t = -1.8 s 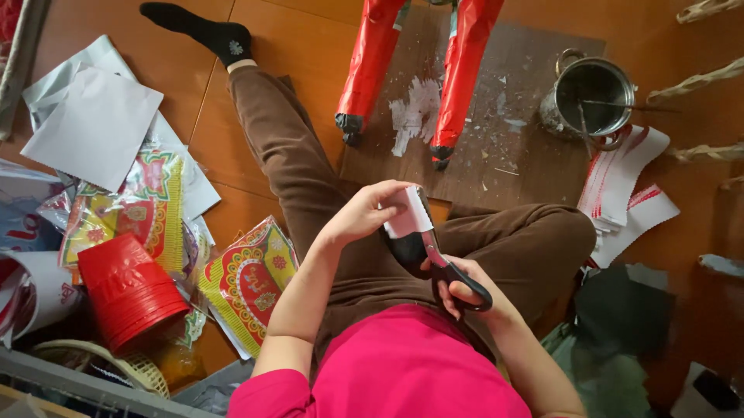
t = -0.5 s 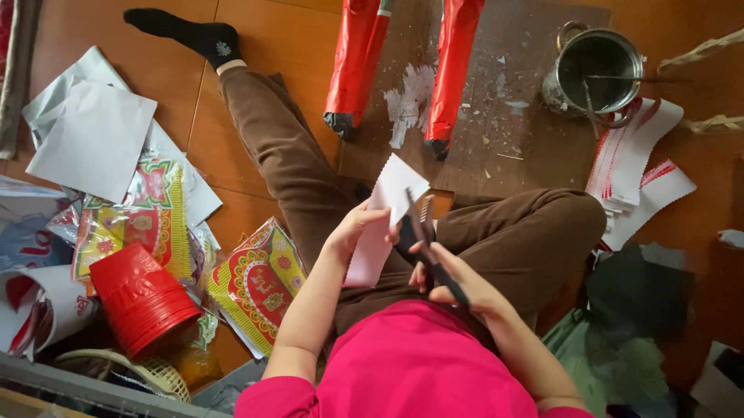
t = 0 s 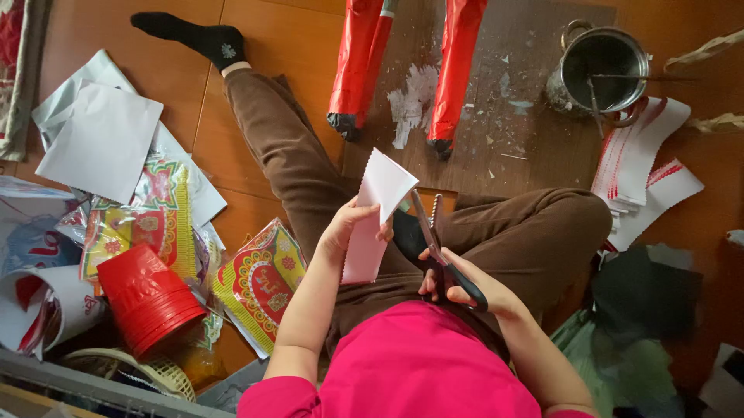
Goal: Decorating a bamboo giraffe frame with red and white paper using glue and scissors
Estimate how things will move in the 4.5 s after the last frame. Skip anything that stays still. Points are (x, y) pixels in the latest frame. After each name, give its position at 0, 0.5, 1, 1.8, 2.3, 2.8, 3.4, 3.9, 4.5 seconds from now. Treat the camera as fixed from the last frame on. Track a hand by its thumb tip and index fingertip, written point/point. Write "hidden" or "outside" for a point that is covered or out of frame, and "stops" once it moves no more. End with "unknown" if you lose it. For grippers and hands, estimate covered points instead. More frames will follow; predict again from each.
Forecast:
black-handled pinking scissors: (441, 255) (451, 271) (618, 270) hidden hidden hidden hidden hidden hidden
wooden glue stick: (595, 107) (595, 107) (595, 107) (595, 107) (595, 107) (573, 107) (571, 110) (479, 125) (478, 216)
stack of red and white paper strips: (375, 215) (395, 233) (395, 235) (408, 220) (488, 167) (495, 157) (485, 152) stops
left hand: (381, 209)/(385, 191) (389, 238)/(402, 237) (408, 221)/(423, 214) (420, 201)/(422, 200) (451, 192)/(448, 194) (455, 179)/(454, 171) (449, 178)/(447, 175) (453, 175)/(451, 181) (454, 171)/(453, 173)
right hand: (447, 296)/(419, 253) (481, 292)/(434, 271) (592, 280)/(623, 267) (433, 179)/(443, 157) (556, 120)/(563, 108) (550, 144)/(564, 130) (564, 144)/(548, 138) (497, 168)/(489, 148) (490, 261)/(485, 240)

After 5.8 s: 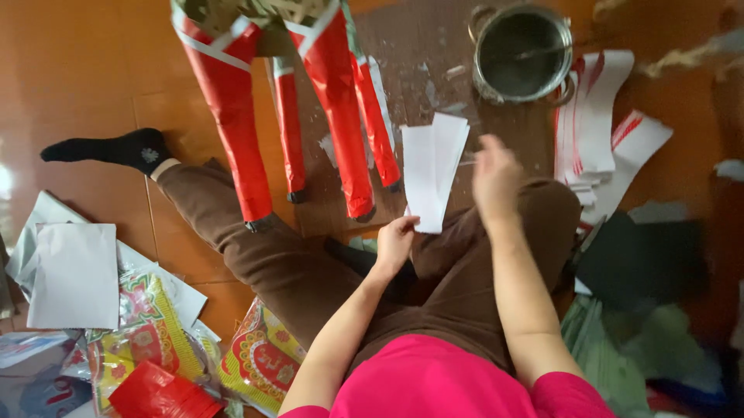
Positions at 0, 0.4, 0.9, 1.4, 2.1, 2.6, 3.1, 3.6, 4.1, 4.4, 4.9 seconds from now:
bamboo giraffe frame with red legs: (285, 81) (285, 81) (285, 81) (285, 81) (266, 27) (272, 53) (276, 54) (262, 63) (263, 60) (265, 58) (270, 65)
red and white paper strip: (423, 176) (430, 205) (309, 93) (321, 17) (385, 55) (353, 78) (331, 85) (320, 82) (323, 64) (321, 71) (326, 62)
left hand: (410, 233)/(422, 220) (419, 223)/(419, 220) (219, 135)/(222, 134) (208, 56)/(209, 53) (343, 120)/(334, 105) (267, 75)/(300, 85) (287, 87)/(318, 109) (310, 78)/(306, 82) (325, 80)/(282, 43) (347, 86)/(289, 46) (339, 90)/(303, 42)
right hand: (479, 155)/(480, 138) (457, 220)/(442, 185) (387, 69)/(382, 70) (401, 12)/outside (389, 34)/(382, 61) (365, 63)/(349, 67) (372, 46)/(361, 64) (333, 48)/(335, 41) (323, 82)/(328, 31) (347, 58)/(334, 6) (309, 97)/(338, 71)

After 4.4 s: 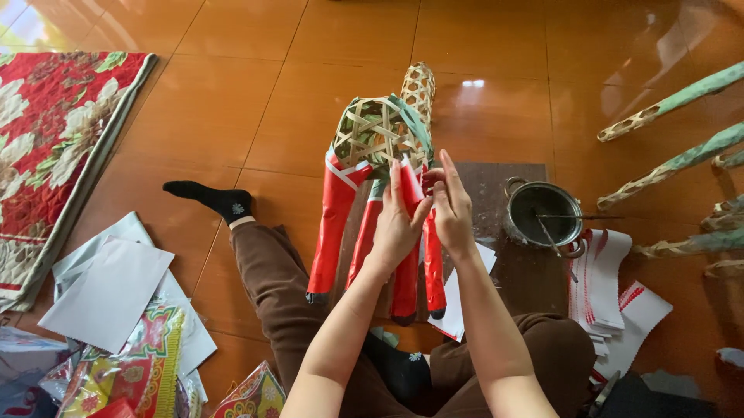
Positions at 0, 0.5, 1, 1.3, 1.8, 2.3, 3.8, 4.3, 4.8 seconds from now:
bamboo giraffe frame with red legs: (379, 165) (382, 170) (386, 174) (391, 175) (390, 174) (399, 177) (384, 184) stops
red and white paper strip: (412, 183) (416, 179) (421, 189) (424, 190) (423, 189) (434, 191) (407, 169) stops
red and white paper strip: hidden hidden hidden hidden hidden hidden (440, 305) (451, 293) (441, 315)
left hand: (429, 198)/(397, 163) (420, 199)/(407, 163) (430, 221)/(401, 182) (445, 287)/(410, 252) (413, 295)/(414, 272) (336, 296)/(345, 270) (411, 312)/(423, 316) (419, 322)/(416, 314) (416, 326)/(415, 323)
right hand: (441, 181)/(441, 151) (405, 197)/(426, 187) (438, 184)/(436, 194) (445, 181)/(442, 191) (447, 181)/(422, 197) (447, 316)/(442, 270) (428, 342)/(433, 324) (480, 280)/(488, 272) (534, 273)/(537, 255)

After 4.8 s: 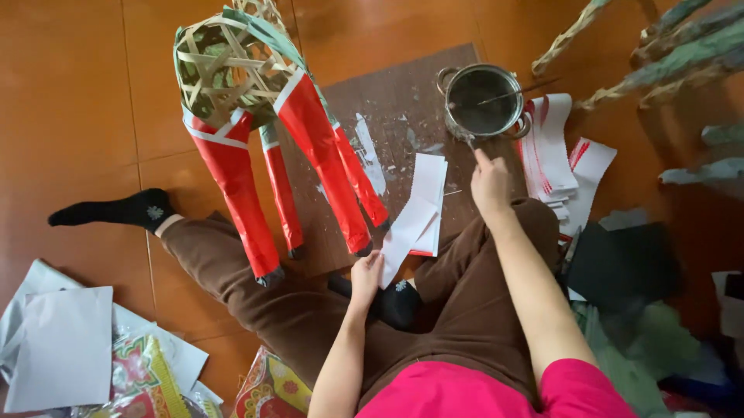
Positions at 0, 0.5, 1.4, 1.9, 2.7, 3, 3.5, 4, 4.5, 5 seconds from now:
bamboo giraffe frame with red legs: (256, 116) (256, 116) (256, 116) (256, 116) (256, 116) (256, 116) (256, 116) (256, 116) (217, 108) (232, 132)
wooden glue stick: (467, 137) (463, 156) (407, 225) (418, 223) (409, 259) (413, 301) (483, 152) (472, 163) stops
red and white paper strip: (298, 103) (298, 103) (298, 103) (298, 103) (298, 103) (298, 103) (298, 103) (298, 103) (267, 79) (293, 119)
red and white paper strip: (405, 238) (410, 234) (401, 237) (400, 243) (410, 244) (411, 232) (408, 234) (406, 249) (483, 202) (439, 232)
left hand: (383, 258)/(382, 255) (392, 251)/(390, 241) (395, 273)/(398, 256) (391, 277)/(392, 259) (399, 264)/(410, 253) (395, 240)/(405, 239) (386, 256)/(401, 246) (379, 266)/(393, 264) (346, 243)/(337, 208) (355, 247)/(357, 231)
right hand: (478, 166)/(477, 146) (470, 165)/(461, 163) (444, 250)/(427, 234) (446, 254)/(434, 234) (458, 283)/(444, 262) (465, 322)/(451, 302) (494, 186)/(494, 161) (416, 252)/(408, 213) (491, 227)/(489, 217) (447, 254)/(441, 251)

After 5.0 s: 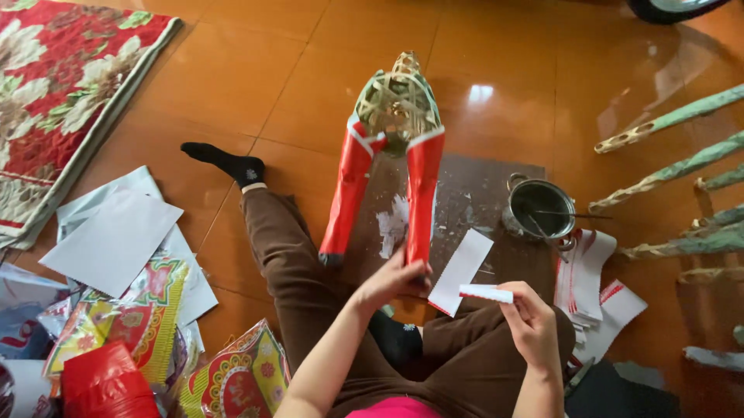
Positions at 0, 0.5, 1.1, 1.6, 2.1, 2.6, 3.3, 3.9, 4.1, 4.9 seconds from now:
bamboo giraffe frame with red legs: (393, 139) (417, 169) (417, 169) (410, 170) (409, 175) (407, 172) (389, 165) (388, 182) stops
wooden glue stick: (542, 232) (542, 232) (542, 232) (542, 232) (542, 232) (542, 232) (542, 232) (560, 238) (557, 235) (542, 237)
red and white paper strip: (425, 152) (450, 194) hidden hidden hidden hidden hidden hidden hidden hidden
red and white paper strip: (486, 294) (448, 298) (416, 193) (410, 193) (409, 196) (405, 191) (383, 169) (374, 176) stops
left hand: (422, 265)/(424, 256) (442, 299)/(444, 275) (360, 177)/(359, 184) (352, 173)/(355, 175) (360, 159)/(370, 183) (353, 157)/(364, 181) (312, 179)/(323, 172) (452, 324)/(443, 301) (463, 321)/(445, 298) (449, 291)/(445, 280)
right hand: (499, 300)/(494, 296) (457, 295)/(461, 288) (470, 192)/(468, 188) (468, 194)/(477, 184) (462, 187)/(438, 197) (457, 202)/(458, 182) (453, 217)/(456, 197) (531, 256)/(538, 255) (556, 264)/(559, 253) (539, 267)/(527, 264)

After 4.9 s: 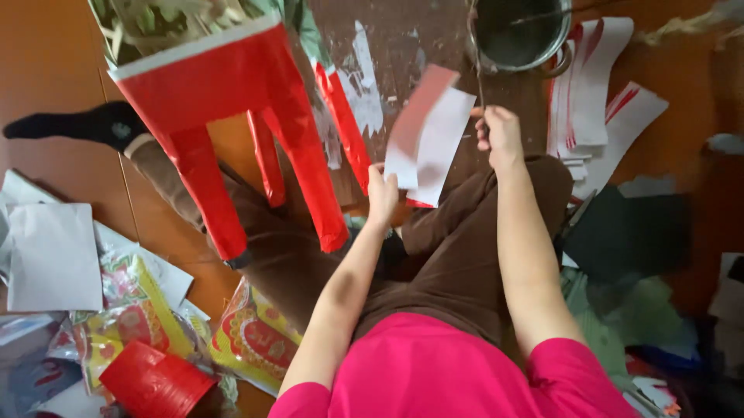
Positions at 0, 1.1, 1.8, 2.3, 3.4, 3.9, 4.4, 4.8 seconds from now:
bamboo giraffe frame with red legs: (221, 81) (221, 81) (221, 81) (221, 81) (221, 81) (262, 75) (262, 78) (270, 77)
wooden glue stick: (479, 70) (445, 211) (394, 125) hidden hidden (458, 116) stops
red and white paper strip: (207, 75) (207, 75) (207, 75) (207, 75) hidden (239, 109) (243, 112) (259, 110)
red and white paper strip: (416, 125) (406, 142) (398, 153) (398, 148) (224, 115) (196, 59) (197, 62) (219, 56)
left hand: (393, 175)/(386, 164) (401, 182)/(402, 178) (391, 188)/(390, 188) (391, 206)/(402, 187) (128, 179)/(96, 179) (118, 100)/(98, 53) (117, 97)/(109, 55) (137, 88)/(159, 73)
right hand: (487, 107)/(474, 108) (472, 246)/(464, 233) (422, 162)/(409, 140) (418, 145)/(414, 126) (321, 87)/(326, 76) (280, 38)/outside (280, 40)/(266, 19) (299, 47)/(284, 18)

